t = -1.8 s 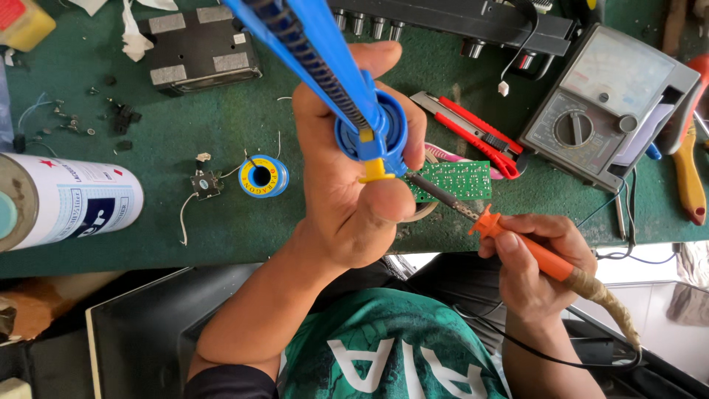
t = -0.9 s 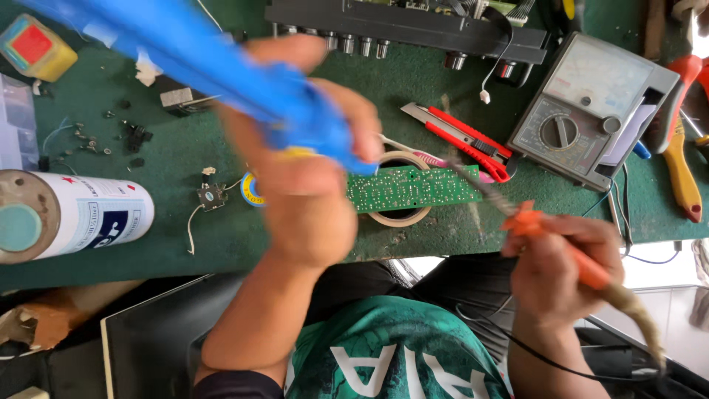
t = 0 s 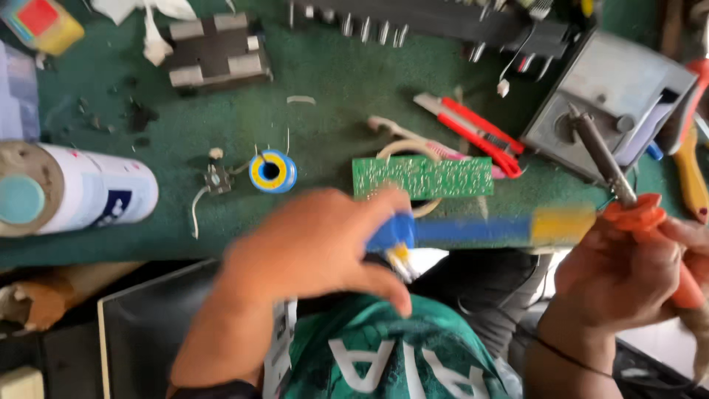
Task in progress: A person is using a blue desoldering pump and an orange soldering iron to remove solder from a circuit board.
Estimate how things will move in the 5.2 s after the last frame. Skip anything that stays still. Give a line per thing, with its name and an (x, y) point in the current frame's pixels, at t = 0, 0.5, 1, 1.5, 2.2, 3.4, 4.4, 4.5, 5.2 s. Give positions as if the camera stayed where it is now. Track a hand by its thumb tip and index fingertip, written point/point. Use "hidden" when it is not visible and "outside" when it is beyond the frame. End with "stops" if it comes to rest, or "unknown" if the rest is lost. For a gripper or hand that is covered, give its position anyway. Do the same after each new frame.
blue desoldering pump: (412, 231) (287, 126) (361, 129) (399, 122) (332, 91) (284, 125) (374, 91) (379, 90) (301, 63)
orange soldering iron: (645, 224) (504, 229) (502, 226) (498, 223) (622, 225) (481, 244) (480, 243) (481, 243) (551, 246)
left hand: (412, 313)/(398, 219) (203, 150)/(275, 155) (383, 188)/(357, 98) (414, 193)/(385, 86) (362, 173)/(338, 69) (298, 165)/(317, 72) (395, 162)/(394, 44) (398, 162)/(396, 45) (355, 132)/(326, 34)
right hand: (648, 237)/(651, 237) (517, 226)/(520, 224) (513, 222)/(514, 220) (508, 218)/(510, 217) (655, 247)/(644, 232) (475, 252)/(488, 244) (476, 252)/(487, 244) (475, 252)/(486, 244) (558, 264)/(552, 251)

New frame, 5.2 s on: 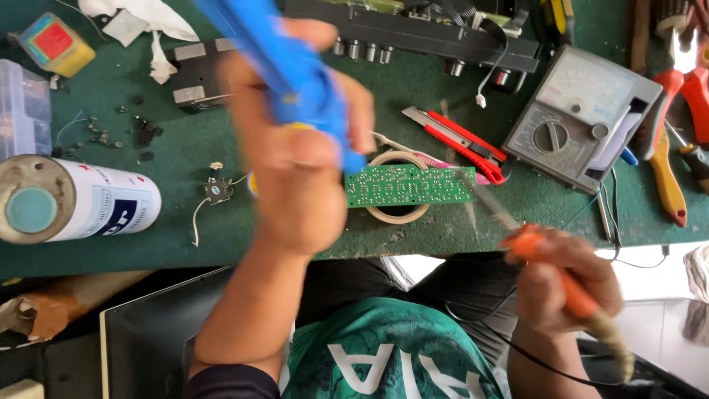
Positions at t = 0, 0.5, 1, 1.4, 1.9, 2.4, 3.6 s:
blue desoldering pump: (294, 83) (424, 300) (369, 227) (247, 176) (249, 151) (190, 101) (267, 16)
orange soldering iron: (536, 249) (541, 283) (644, 216) (593, 189) (608, 189) (600, 187) outside
left hand: (342, 140)/(318, 59) (453, 372)/(427, 283) (386, 284)/(355, 209) (231, 210)/(232, 147) (232, 186)/(238, 129) (223, 128)/(170, 65) (435, 93)/(446, 63)
right hand: (543, 266)/(538, 255) (575, 322)/(552, 295) (652, 253)/(656, 227) (572, 216)/(575, 194) (590, 213)/(592, 192) (593, 214)/(591, 200) outside

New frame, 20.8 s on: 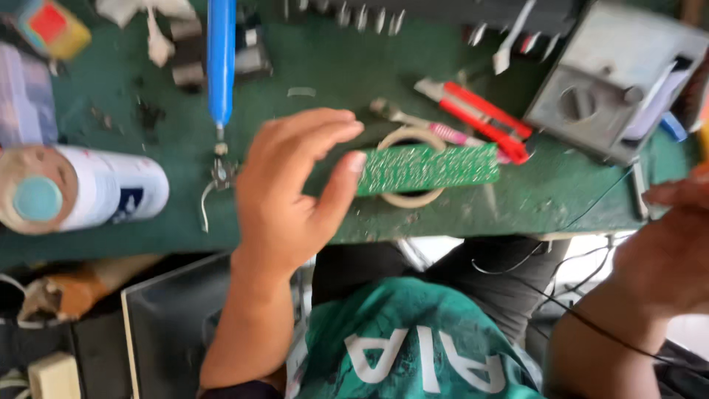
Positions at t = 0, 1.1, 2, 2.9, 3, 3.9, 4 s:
blue desoldering pump: (222, 39) (227, 16) (405, 250) (462, 302) (444, 277) (323, 112) (331, 117)
orange soldering iron: hidden (596, 232) (661, 235) (550, 255) (613, 223) (507, 234) (507, 234)
left hand: (355, 147)/(357, 124) (252, 45)/outside (426, 297)/(403, 233) (490, 369)/(471, 275) (463, 351)/(440, 267) (340, 259)/(340, 110) (350, 266)/(346, 112)
right hand: outside/(690, 189) (625, 267)/(626, 235) (701, 278)/(692, 247) (593, 299)/(581, 266) (651, 265)/(634, 240) (521, 243)/(517, 230) (522, 242)/(517, 227)

